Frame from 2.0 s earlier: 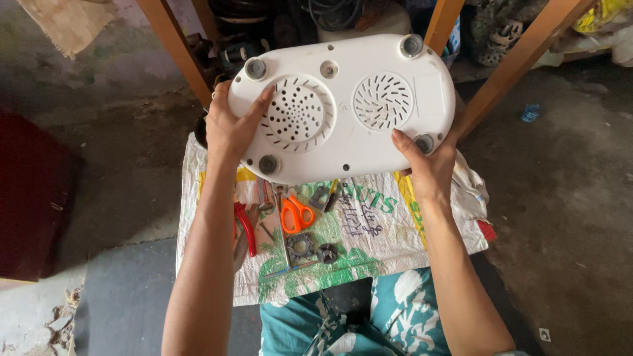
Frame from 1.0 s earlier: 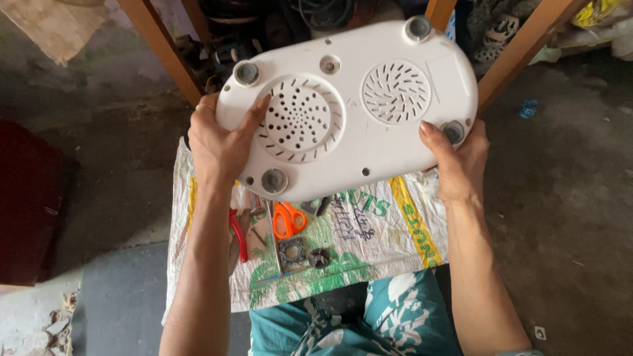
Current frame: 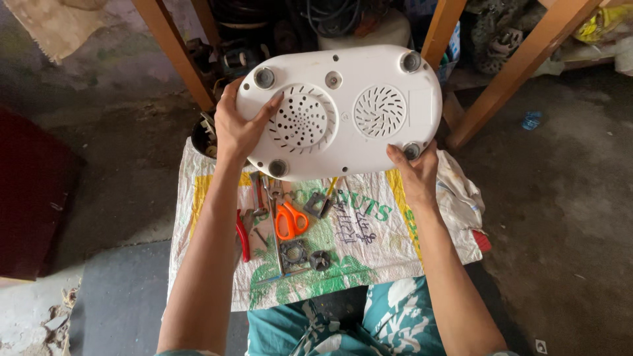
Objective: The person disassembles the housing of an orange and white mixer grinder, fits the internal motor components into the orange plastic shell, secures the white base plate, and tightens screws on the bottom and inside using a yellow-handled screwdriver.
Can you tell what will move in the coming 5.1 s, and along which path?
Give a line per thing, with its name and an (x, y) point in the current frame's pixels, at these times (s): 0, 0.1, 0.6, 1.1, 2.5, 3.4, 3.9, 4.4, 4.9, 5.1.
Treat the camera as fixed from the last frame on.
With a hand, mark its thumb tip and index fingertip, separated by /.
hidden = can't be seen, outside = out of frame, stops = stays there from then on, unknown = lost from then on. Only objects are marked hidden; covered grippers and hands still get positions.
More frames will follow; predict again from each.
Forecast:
yellow-handled screwdriver: (332, 184) (332, 184) (332, 184) (342, 188) (376, 185) (368, 182) (370, 182) (369, 186) (361, 180) (359, 183)
left hand: (280, 101)/(250, 80) (288, 96)/(252, 81) (308, 89)/(266, 64) (303, 87)/(264, 66) (301, 88)/(265, 70) (303, 91)/(266, 70) (302, 90)/(264, 72) (305, 87)/(259, 71) (301, 91)/(264, 84) (301, 92)/(262, 82)
right hand: (391, 150)/(410, 131) (390, 148)/(411, 132) (339, 179)/(346, 168) (338, 178)/(350, 162) (377, 180)/(386, 168) (367, 171)/(406, 158) (368, 169)/(419, 148) (385, 180)/(396, 169) (377, 177)/(385, 172) (374, 178)/(383, 171)

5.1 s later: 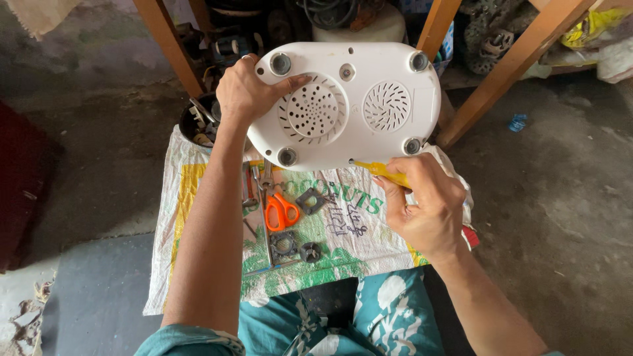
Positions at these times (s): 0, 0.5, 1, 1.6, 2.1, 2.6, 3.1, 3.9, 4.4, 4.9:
yellow-handled screwdriver: (389, 173) (386, 169) (407, 178) (400, 181) (392, 179) (383, 180) (377, 175) (386, 170) (371, 181) (378, 188)
left hand: (305, 84)/(265, 72) (299, 82)/(267, 68) (304, 82)/(269, 67) (300, 80)/(269, 67) (301, 80)/(271, 67) (301, 78)/(268, 69) (300, 78)/(268, 67) (296, 83)/(264, 66) (291, 92)/(264, 72) (297, 93)/(261, 72)
right hand: (381, 173)/(392, 166) (384, 173)/(398, 159) (417, 178)/(444, 168) (404, 184)/(427, 176) (391, 182)/(410, 173) (375, 182)/(390, 176) (358, 174)/(381, 172) (390, 170)/(396, 147) (373, 187)/(382, 182) (370, 194)/(386, 187)

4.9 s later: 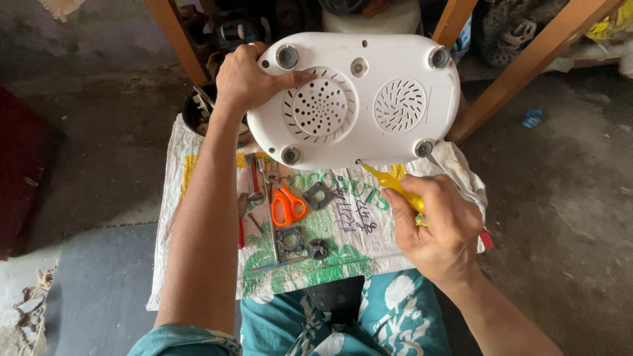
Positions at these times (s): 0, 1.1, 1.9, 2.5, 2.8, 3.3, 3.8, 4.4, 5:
orange and white mixer grinder: (353, 100) (356, 136) stops
yellow-handled screwdriver: (396, 186) (391, 228) (389, 226) (396, 223) (393, 224) (391, 225) (391, 220) stops
left hand: (309, 82)/(271, 58) (354, 157)/(351, 93) (335, 156)/(354, 98) (335, 158)/(351, 98) (334, 157)/(349, 98) (334, 156)/(349, 98) (332, 153)/(345, 98) (331, 154)/(349, 97) (333, 152)/(349, 95)
right hand: (387, 192)/(405, 185) (393, 243)/(398, 232) (396, 231)/(395, 229) (400, 230)/(401, 230) (396, 232)/(402, 229) (396, 237)/(400, 234) (393, 228)/(401, 225) (388, 227)/(393, 227) (393, 227)/(395, 227)

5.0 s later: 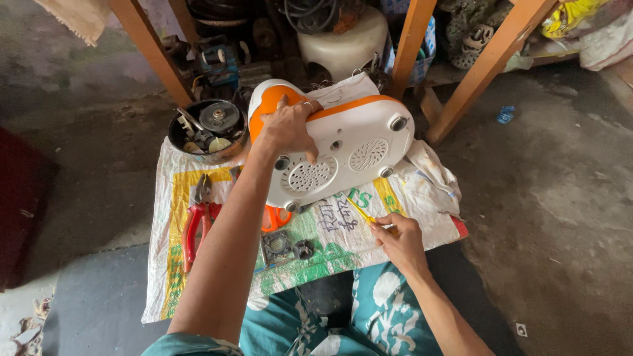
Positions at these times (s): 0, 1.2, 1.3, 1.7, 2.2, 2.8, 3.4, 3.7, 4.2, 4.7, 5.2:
yellow-handled screwdriver: (368, 218) (375, 171) (374, 169) (372, 163) (371, 173) (373, 167) (370, 166) (372, 167) (369, 174) (371, 171) (373, 171)
left hand: (310, 161)/(320, 109) (346, 146)/(318, 109) (346, 146)/(317, 109) (346, 145)/(316, 110) (347, 147)/(314, 117) (347, 144)/(313, 114) (348, 143)/(312, 116) (350, 142)/(312, 114) (353, 141)/(313, 116) (347, 141)/(313, 115) (346, 143)/(313, 113)
right hand: (373, 226)/(375, 225) (383, 195)/(385, 170) (383, 196)/(383, 170) (384, 186)/(382, 167) (377, 184)/(380, 180) (387, 175)/(385, 176) (375, 182)/(379, 173) (373, 181)/(379, 174) (373, 194)/(378, 181) (376, 186)/(379, 175) (377, 185)/(380, 174)

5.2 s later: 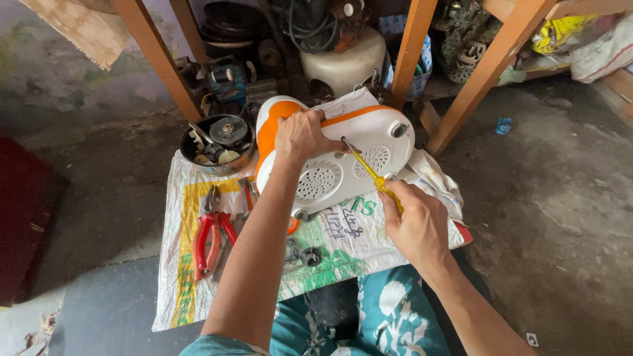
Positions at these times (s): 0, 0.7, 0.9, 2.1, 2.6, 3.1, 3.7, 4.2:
yellow-handled screwdriver: (378, 180) (380, 180) (379, 182) (378, 181) (376, 173) (367, 180) (382, 183) (427, 191)
right hand: (382, 193)/(385, 183) (395, 186)/(391, 187) (380, 196)/(389, 185) (385, 196)/(390, 181) (392, 204)/(389, 174) (374, 195)/(376, 194) (393, 186)/(388, 191) (426, 215)/(431, 206)

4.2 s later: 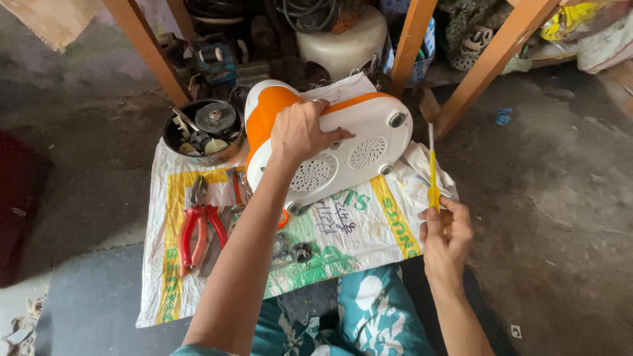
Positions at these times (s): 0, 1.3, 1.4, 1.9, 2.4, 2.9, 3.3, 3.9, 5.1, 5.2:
orange and white mixer grinder: (326, 142) (326, 132) (324, 139) (316, 144) (317, 143) (312, 128) (306, 129) stops
yellow-handled screwdriver: (433, 188) hidden hidden hidden hidden (332, 198) (332, 198) (332, 198) hidden hidden
left hand: (352, 138)/(324, 112) (278, 174)/(269, 104) (277, 179)/(276, 115) (273, 194)/(265, 171) (267, 186)/(272, 184) (257, 174)/(243, 170) (296, 196)/(293, 193) (305, 203)/(302, 191) stops
right hand: (430, 213)/(435, 203) (400, 173)/(414, 160) (379, 185)/(397, 168) (381, 190)/(402, 169) (380, 190)/(402, 176) (374, 192)/(387, 190) (345, 215)/(346, 205) (345, 223)/(332, 196) (350, 219)/(335, 207) (350, 220)/(336, 206)

